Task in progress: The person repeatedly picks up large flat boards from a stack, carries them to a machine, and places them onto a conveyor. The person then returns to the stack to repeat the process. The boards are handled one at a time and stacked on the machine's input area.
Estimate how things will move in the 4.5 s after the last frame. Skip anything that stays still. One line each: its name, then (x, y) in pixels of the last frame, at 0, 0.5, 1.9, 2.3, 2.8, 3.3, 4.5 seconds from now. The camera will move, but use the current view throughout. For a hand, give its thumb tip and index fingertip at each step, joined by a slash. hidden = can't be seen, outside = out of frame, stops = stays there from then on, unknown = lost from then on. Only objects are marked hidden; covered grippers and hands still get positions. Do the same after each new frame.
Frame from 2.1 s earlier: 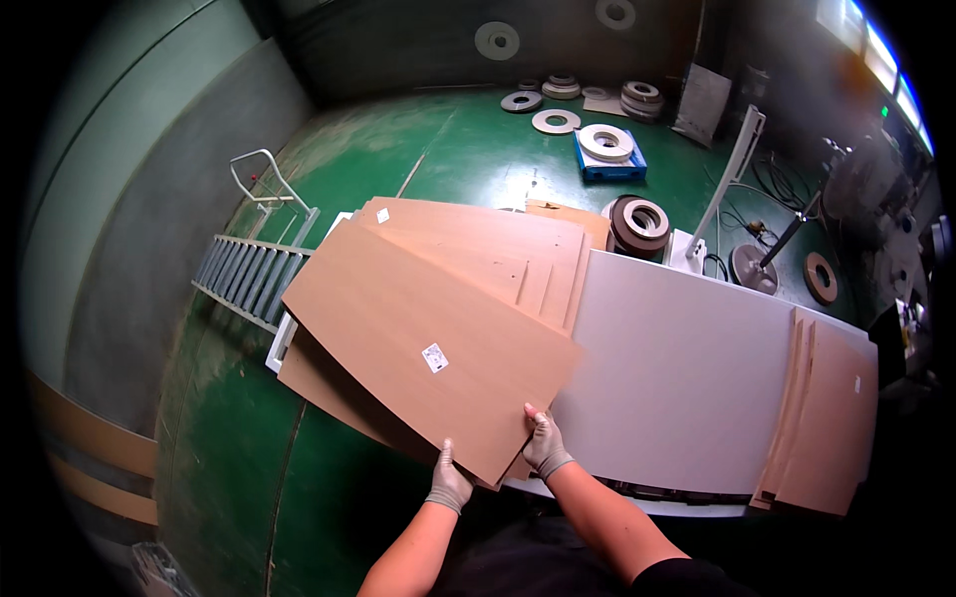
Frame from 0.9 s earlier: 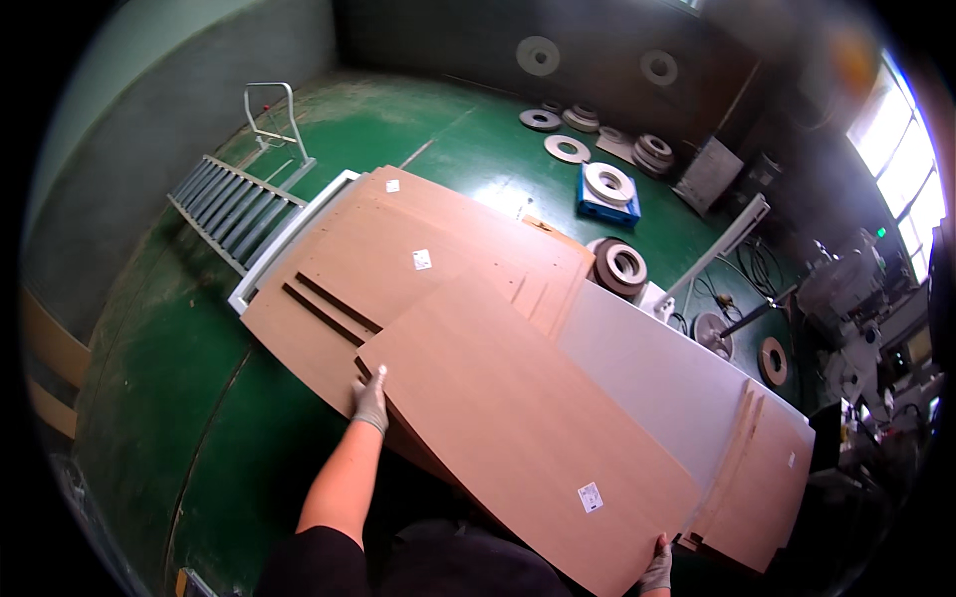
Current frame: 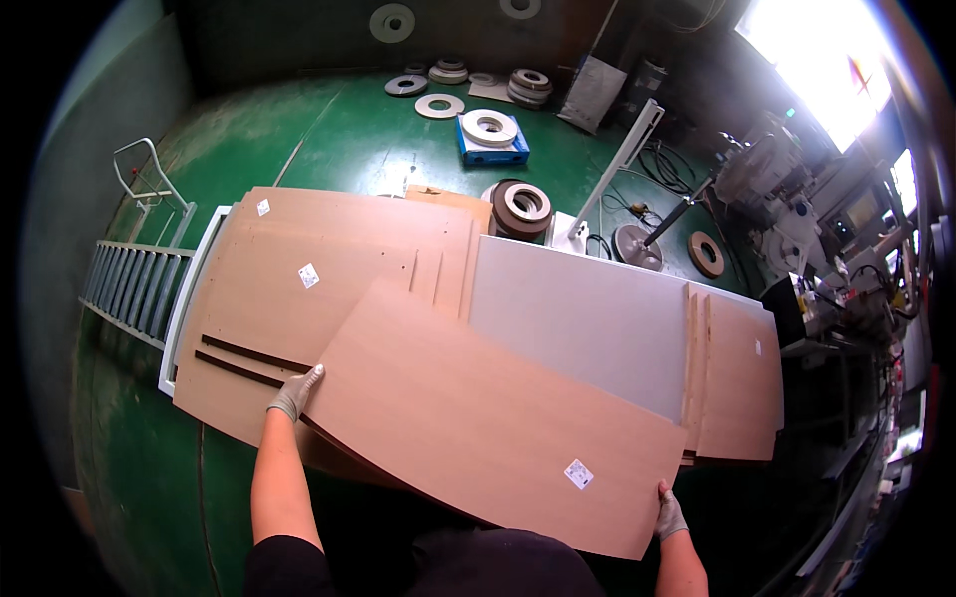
long tan board with white label: (485, 430) (493, 430) (703, 428) (717, 423) (731, 398) (716, 395) (721, 390)
tan board with drilled end holes: (232, 403) (232, 403) (232, 403) (232, 403) (232, 403) (232, 403) (290, 430)
left hand: (320, 366)/(320, 378) (331, 417)/(335, 416) (578, 391)/(566, 383) (595, 405)/(593, 400) (655, 437)/(640, 443) (643, 473)/(618, 470) (384, 463)/(383, 464)
right hand: (663, 480)/(646, 479) (669, 482)/(652, 478) (736, 477)/(726, 479) (740, 496)/(734, 493) (745, 441)/(741, 462) (740, 435)/(730, 452) (665, 494)/(666, 492)

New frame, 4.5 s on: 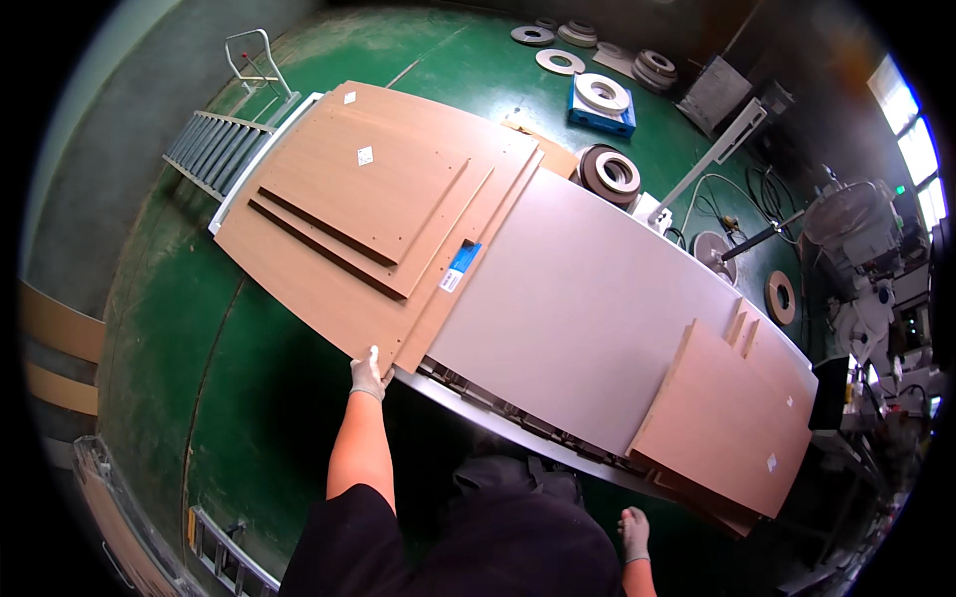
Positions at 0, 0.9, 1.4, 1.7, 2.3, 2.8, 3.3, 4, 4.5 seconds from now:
long tan board with white label: (732, 422) (732, 422) (732, 422) (732, 422) (735, 445) (743, 431) (759, 446) (799, 476) (774, 460)
tan board with drilled end holes: (306, 291) (378, 341) (377, 318) (389, 314) (510, 383) stops
left hand: (371, 346)/(371, 348) (449, 433)/(452, 434) (375, 371)/(384, 371) (370, 356)/(387, 358) (652, 481)/(653, 471) (723, 487)/(732, 455) (775, 485)/(781, 465) (761, 511)/(754, 514) (747, 502)/(732, 506)
right hand: (624, 511)/(627, 509) (575, 471)/(577, 468) (581, 480)/(586, 474) (591, 524)/(594, 523) (624, 563)/(620, 560) outside outside (739, 572)/(738, 575) (805, 504)/(802, 504)

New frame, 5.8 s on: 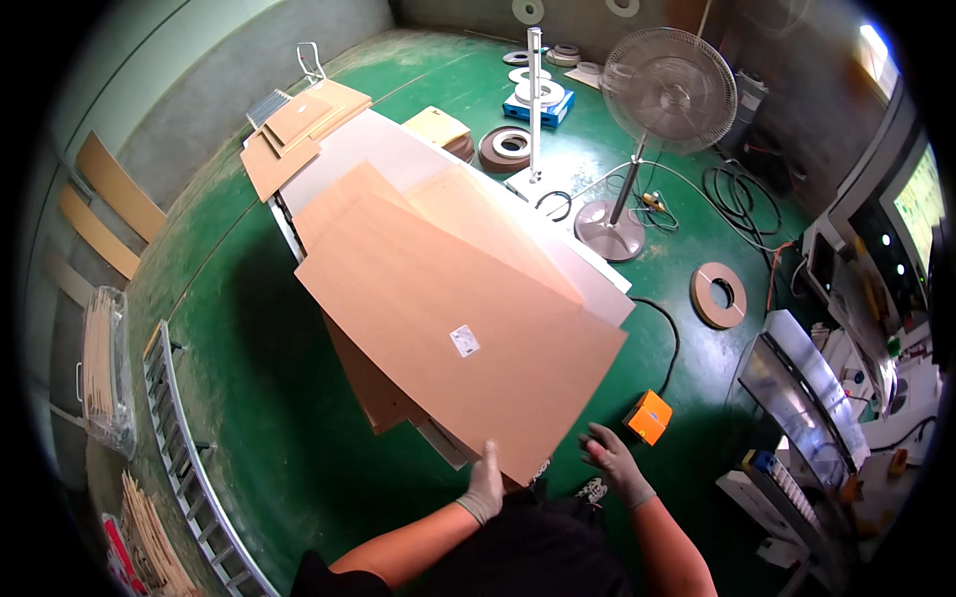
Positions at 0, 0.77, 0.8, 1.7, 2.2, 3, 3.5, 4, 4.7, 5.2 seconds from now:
long tan board with white label: (448, 331) (645, 453) (655, 458) (739, 563) (782, 553) (815, 567) (776, 583) hidden hidden hidden
long tan board with white label: (351, 194) (351, 194) (351, 194) (351, 194) (351, 194) (351, 194) (351, 194) (351, 194) (409, 292) (438, 298)
left hand: (492, 440)/(513, 444) (463, 386)/(491, 379) (474, 383)/(503, 378) (715, 468)/(705, 476) (744, 478)/(731, 487) (783, 518)/(771, 528) (773, 530)/(760, 536) (586, 466)/(565, 460) (394, 411)/(403, 411) (498, 404)/(503, 409)
right hand: (594, 444)/(590, 431) (750, 567)/(731, 568) (745, 580)/(727, 576) outside outside outside outside outside (693, 548)/(694, 544) (620, 505)/(624, 487)

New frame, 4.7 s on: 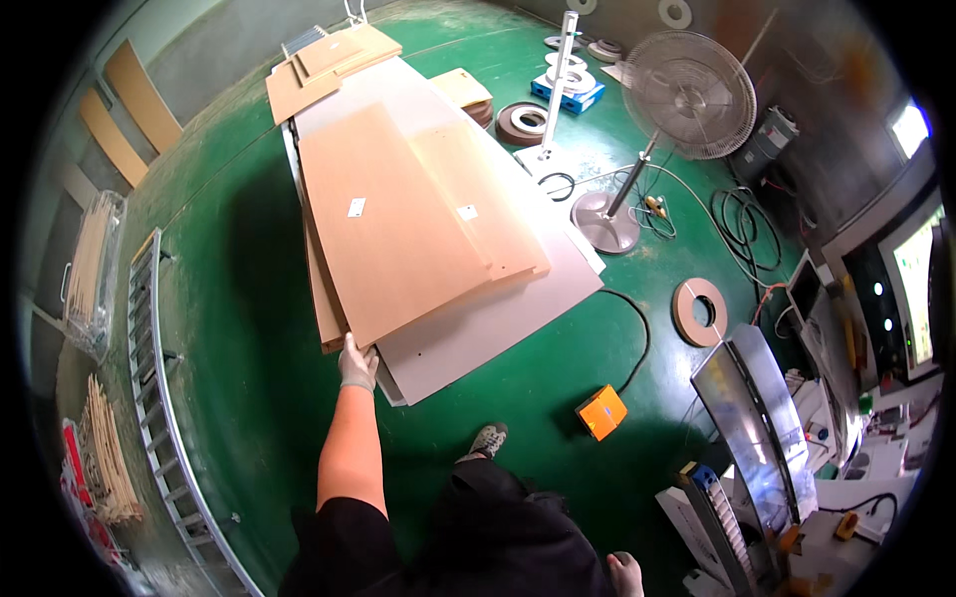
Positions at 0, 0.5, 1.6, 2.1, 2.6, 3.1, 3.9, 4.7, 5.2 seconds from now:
long tan board with white label: (385, 221) (406, 225) (615, 403) (704, 504) (723, 559) (703, 558) outside outside outside
left hand: (348, 335)/(357, 339) (446, 349)/(451, 356) (452, 342)/(472, 343) (655, 417)/(659, 420) (671, 486)/(665, 492) (708, 448)/(697, 449) (743, 510)/(735, 516) (719, 536)/(732, 516) (652, 488)/(664, 464)
right hand: (613, 551)/(616, 548) (543, 479)/(552, 463) (694, 543)/(677, 545) outside outside outside outside outside outside

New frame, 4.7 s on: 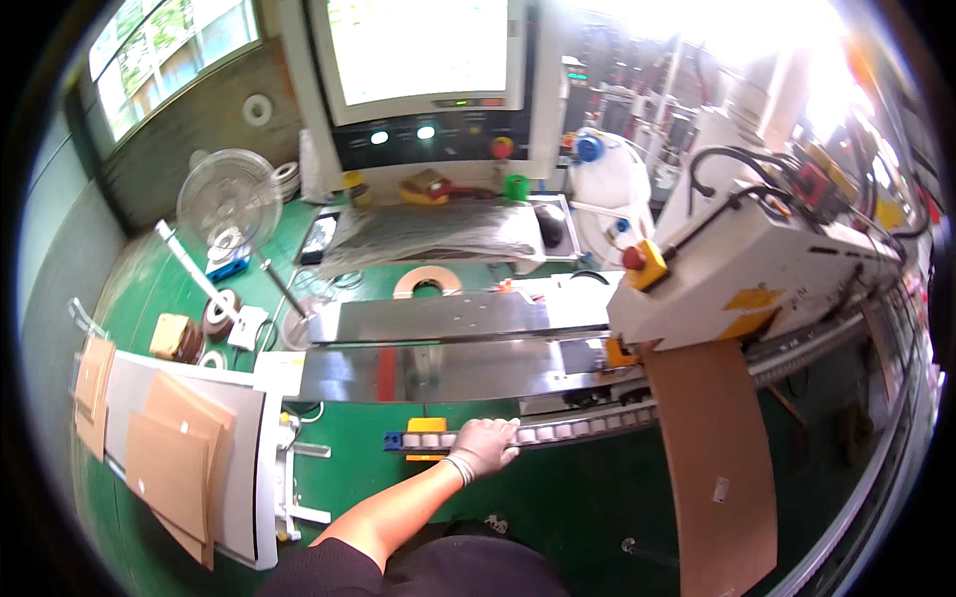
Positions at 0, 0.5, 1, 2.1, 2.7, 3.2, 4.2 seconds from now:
shorter tan board with corner holes and label: (167, 470) (167, 470) (167, 470) (173, 476) (171, 495) (182, 500) (368, 510)
left hand: (518, 450)/(513, 422) (404, 481)/(396, 457) (240, 546)/(251, 549) (265, 529)/(280, 532) (240, 539)/(254, 535) (236, 542)/(249, 532) (337, 494)/(355, 494)
right hand: (731, 591)/outside (617, 547)/(608, 550) (503, 522)/(504, 524) (410, 529)/(418, 527) (287, 517)/(295, 515) (282, 492)/(288, 487) outside

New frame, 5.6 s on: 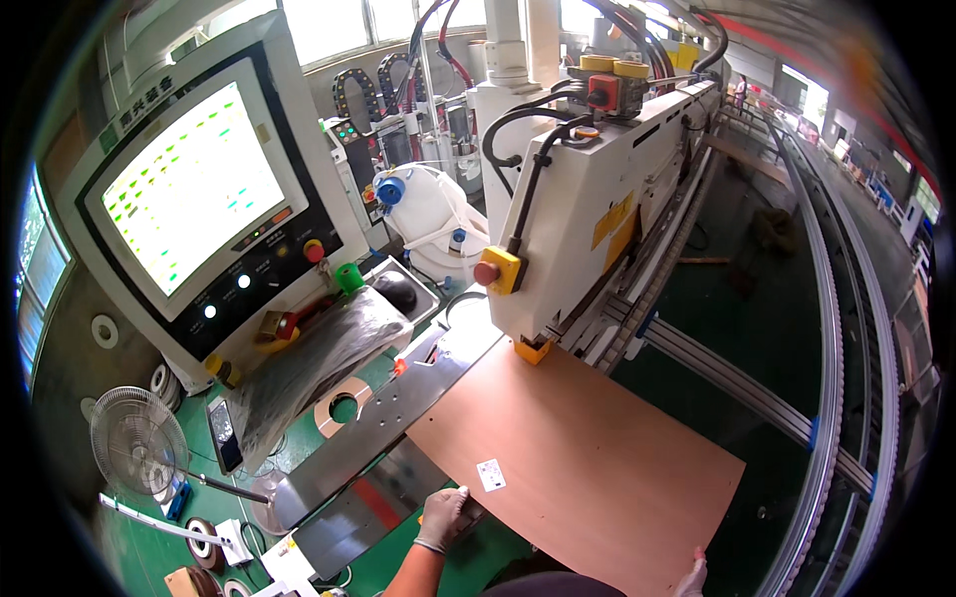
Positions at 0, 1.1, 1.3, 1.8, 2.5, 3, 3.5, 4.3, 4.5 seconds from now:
shorter tan board with corner holes and label: (583, 463) (673, 381) (673, 381) (673, 381) (673, 381) (673, 381) (673, 381) hidden hidden
left hand: (465, 489)/(473, 502) (479, 512)/(462, 503) (444, 548)/(424, 538) outside unknown
right hand: (697, 550)/(686, 547) (637, 477)/(629, 488) (529, 519)/(528, 519) (532, 549)/(543, 552) (518, 564)/(524, 561) (568, 580)/(577, 576) outside/(431, 588) outside outside

